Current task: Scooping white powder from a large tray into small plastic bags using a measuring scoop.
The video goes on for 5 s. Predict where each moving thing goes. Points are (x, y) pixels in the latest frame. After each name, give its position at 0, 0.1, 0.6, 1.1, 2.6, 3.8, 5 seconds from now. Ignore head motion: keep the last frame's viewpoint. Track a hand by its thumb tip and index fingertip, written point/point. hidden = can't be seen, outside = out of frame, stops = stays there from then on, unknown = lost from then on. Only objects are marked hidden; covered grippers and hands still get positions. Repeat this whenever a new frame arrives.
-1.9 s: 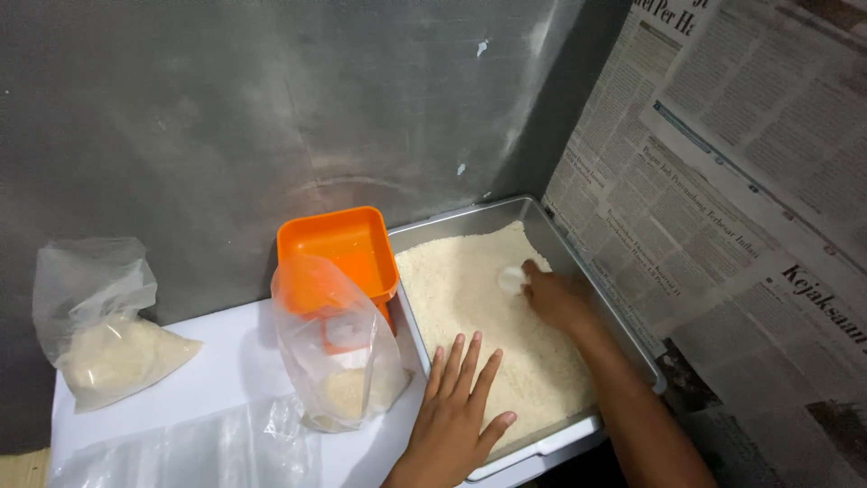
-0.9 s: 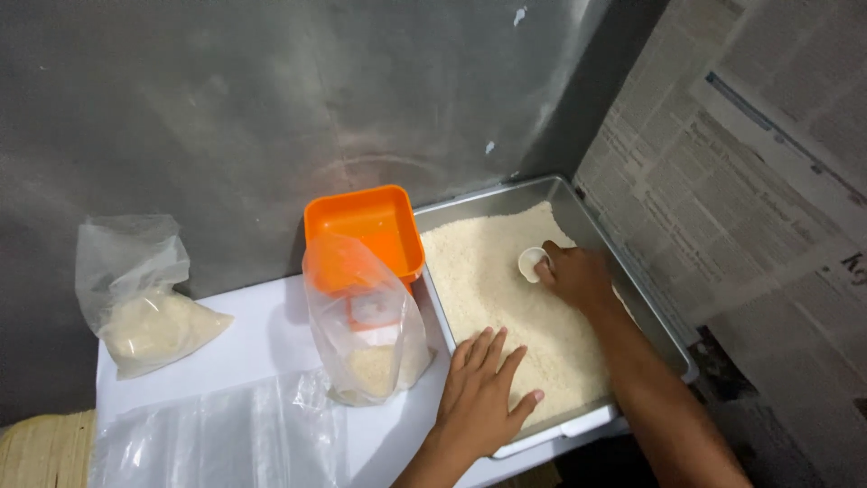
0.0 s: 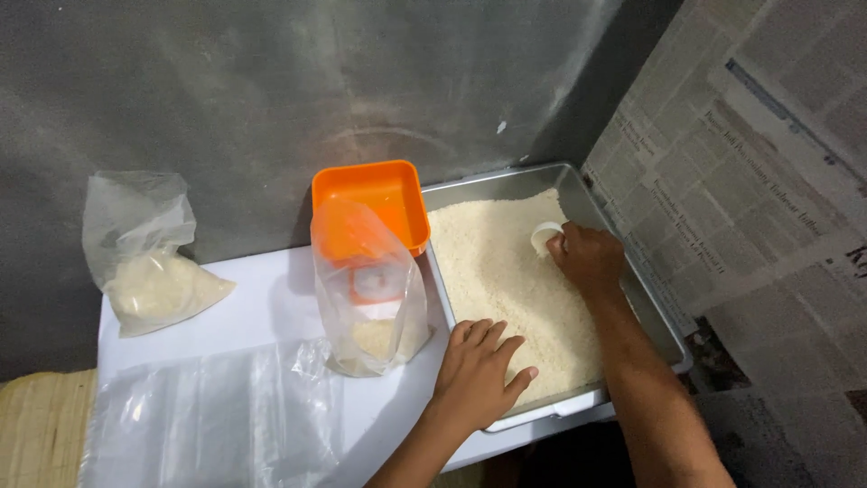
white measuring scoop: (549, 239) (548, 238) (552, 229) (487, 193) (483, 220) (457, 189) (484, 195)
left hand: (532, 369)/(516, 337) (534, 370)/(516, 338) (532, 368)/(513, 343) (522, 400)/(529, 377) (281, 305)/(326, 273) (316, 303)/(329, 295) (522, 389)/(538, 362)
right hand: (562, 234)/(572, 239) (563, 232)/(571, 236) (562, 233)/(567, 233) (503, 193)/(514, 200) (501, 233)/(495, 207) (489, 186)/(462, 166) (499, 207)/(493, 185)

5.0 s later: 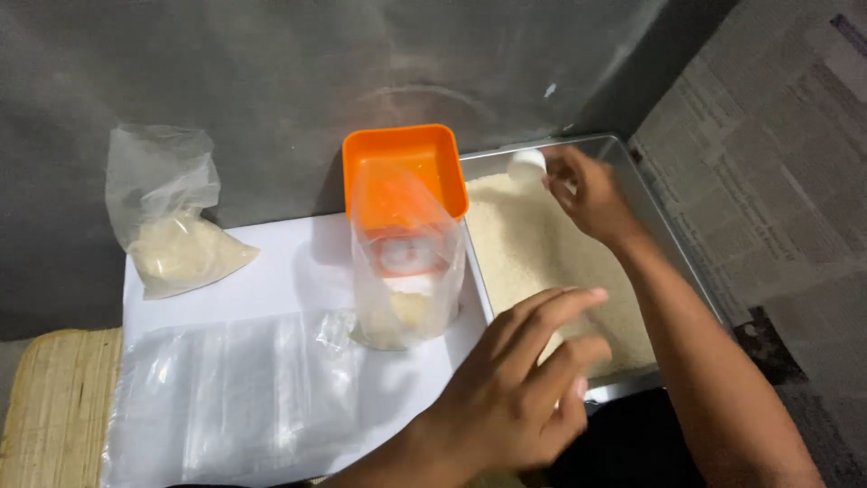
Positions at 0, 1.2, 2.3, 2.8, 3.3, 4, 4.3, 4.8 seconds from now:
white measuring scoop: (532, 167) (543, 125) (487, 154) (544, 265) stops
clear plastic bag with a little powder: (405, 264) (405, 264) (405, 264) (405, 264) (413, 316) (407, 306) (391, 294) (379, 340)
left hand: (578, 377)/(601, 350) (552, 394)/(567, 373) (347, 259)/(354, 203) (365, 327)/(369, 307) (334, 330)/(339, 327) (327, 330)/(329, 309) (310, 297)/(310, 295) (353, 260)/(354, 259)
right hand: (545, 182)/(541, 157) (573, 123)/(538, 87) (508, 166)/(511, 144) (468, 321)/(465, 284) (484, 303)/(474, 272) (491, 306)/(483, 280) (493, 290)/(495, 280) (403, 439)/(415, 437)

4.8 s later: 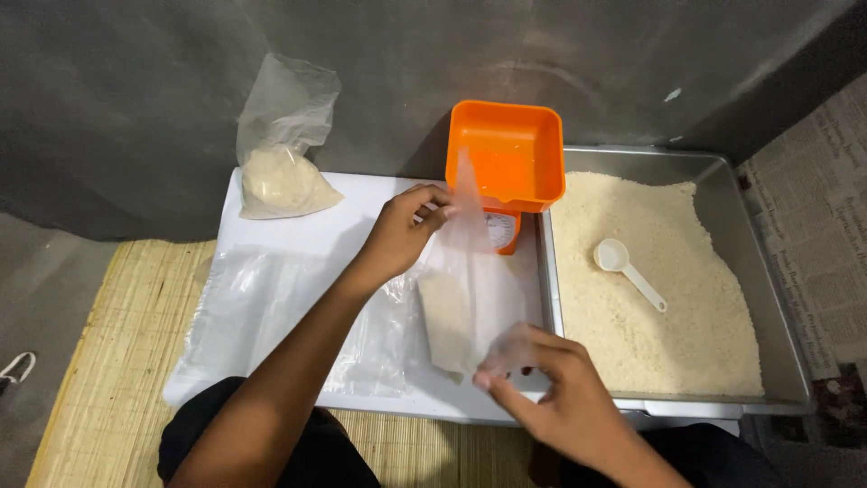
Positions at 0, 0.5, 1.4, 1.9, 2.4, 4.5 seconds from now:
clear plastic bag with a little powder: (467, 291) (454, 294) (514, 305) (523, 275) (512, 289) (492, 233)
left hand: (452, 213)/(452, 213) (419, 293)/(414, 268) (513, 303)/(490, 261) (491, 284)/(473, 243) (473, 263)/(477, 230) outside
right hand: (479, 384)/(489, 386) (501, 297)/(486, 275) (476, 310)/(465, 281) (518, 274)/(514, 242) (521, 327)/(530, 290) (578, 227)/(565, 223)

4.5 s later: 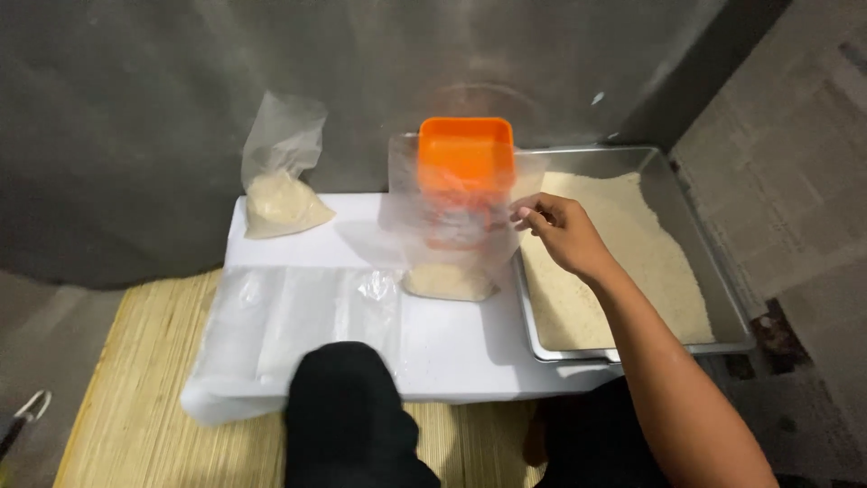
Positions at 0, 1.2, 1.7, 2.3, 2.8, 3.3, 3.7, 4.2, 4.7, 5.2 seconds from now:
white measuring scoop: (576, 246) (576, 246) (576, 246) (576, 246) (582, 225) (601, 229) (611, 191) (525, 138) (500, 140) (626, 182)
clear plastic bag with a little powder: (454, 228) (460, 214) (460, 216) (459, 227) (464, 233) (472, 231) (476, 230) (463, 231) (462, 228) (462, 214)
left hand: outside (422, 185)/(420, 164) (421, 171)/(426, 137) (403, 180)/(418, 133) (464, 191)/(460, 189) (478, 174)/(499, 147) (507, 147)/(521, 126) (455, 173)/(454, 161) (427, 179)/(437, 149) (422, 173)/(428, 147)
right hand: (523, 212)/(513, 213) (524, 177)/(518, 158) (553, 180)/(535, 158) (582, 197)/(589, 207) (590, 233)/(595, 227) (624, 217)/(607, 209) (617, 204)/(617, 193) (548, 165)/(540, 140) (542, 150)/(521, 140) (644, 201)/(638, 190)

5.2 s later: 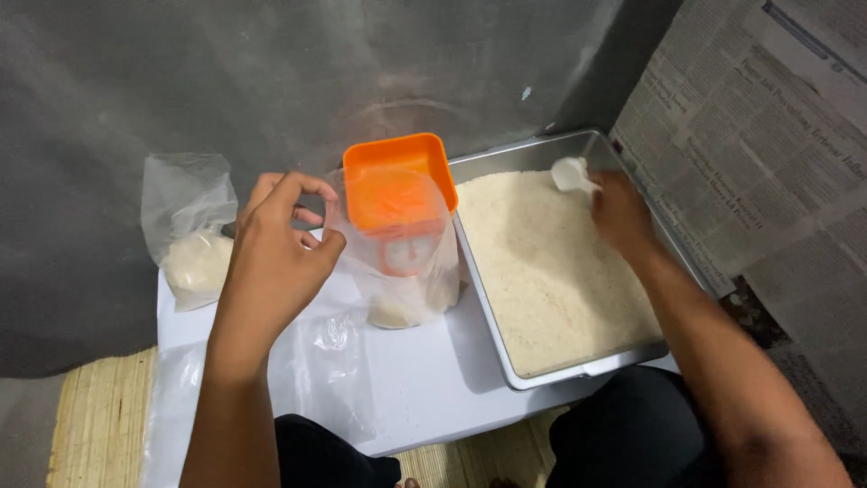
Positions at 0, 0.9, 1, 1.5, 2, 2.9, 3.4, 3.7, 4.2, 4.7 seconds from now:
white measuring scoop: (577, 178) (560, 169) (543, 156) (417, 176) (398, 188) (533, 238) (517, 199) (525, 259) (564, 214) (575, 188)
left hand: (331, 237)/(334, 205) (351, 220)/(342, 215) (353, 216)/(344, 213) (350, 212)/(354, 188) (350, 211)/(374, 168) (546, 336)/(531, 273) (544, 337)/(532, 283) (542, 341)/(531, 289) (539, 341)/(528, 310) (548, 317)/(556, 314)
right hand: (599, 194)/(591, 183) (589, 185)/(583, 174) (576, 174)/(567, 153) (473, 198)/(449, 163) (472, 199)/(438, 190) (561, 234)/(550, 234) (535, 225)/(522, 220) (559, 261)/(546, 261) (596, 217)/(583, 212) (606, 194)/(597, 187)

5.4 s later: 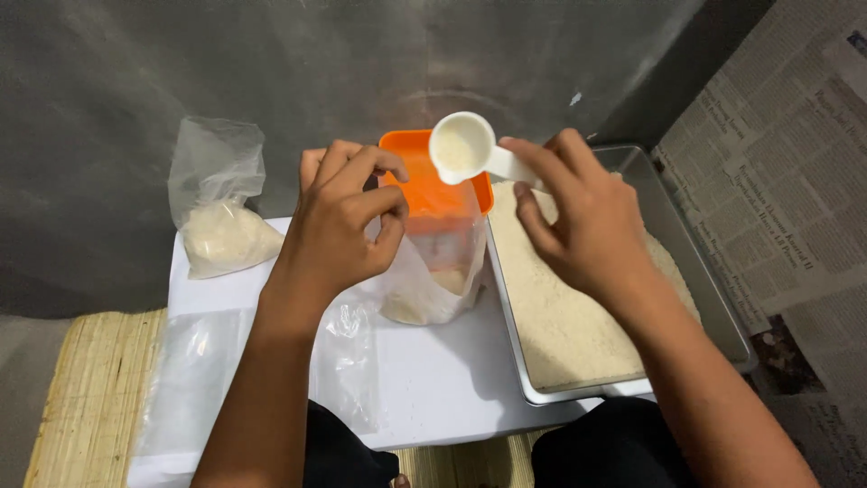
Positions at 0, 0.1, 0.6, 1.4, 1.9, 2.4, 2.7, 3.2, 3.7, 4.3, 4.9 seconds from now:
white measuring scoop: (481, 155) (466, 158) (454, 176) (499, 146) (578, 208) (595, 212) (574, 162) (470, 169) (478, 169) (570, 237) (588, 189)
left hand: (391, 208)/(393, 220) (388, 215)/(388, 229) (371, 222)/(373, 233) (351, 216)/(356, 232) (364, 223)/(382, 238) (379, 217)/(405, 222) (392, 212)/(420, 211) (417, 213)/(423, 144) (411, 236)/(418, 173) (586, 363)/(582, 301) (632, 428)/(607, 438)
right hand: (528, 187)/(510, 142) (514, 192)/(497, 148) (510, 187)/(487, 176) (522, 189)/(520, 172) (610, 225)/(598, 211) (621, 223)/(611, 228) (604, 187)/(588, 171) (518, 198)/(499, 169) (524, 187)/(507, 170) (598, 239)/(584, 232) (605, 196)/(610, 186)

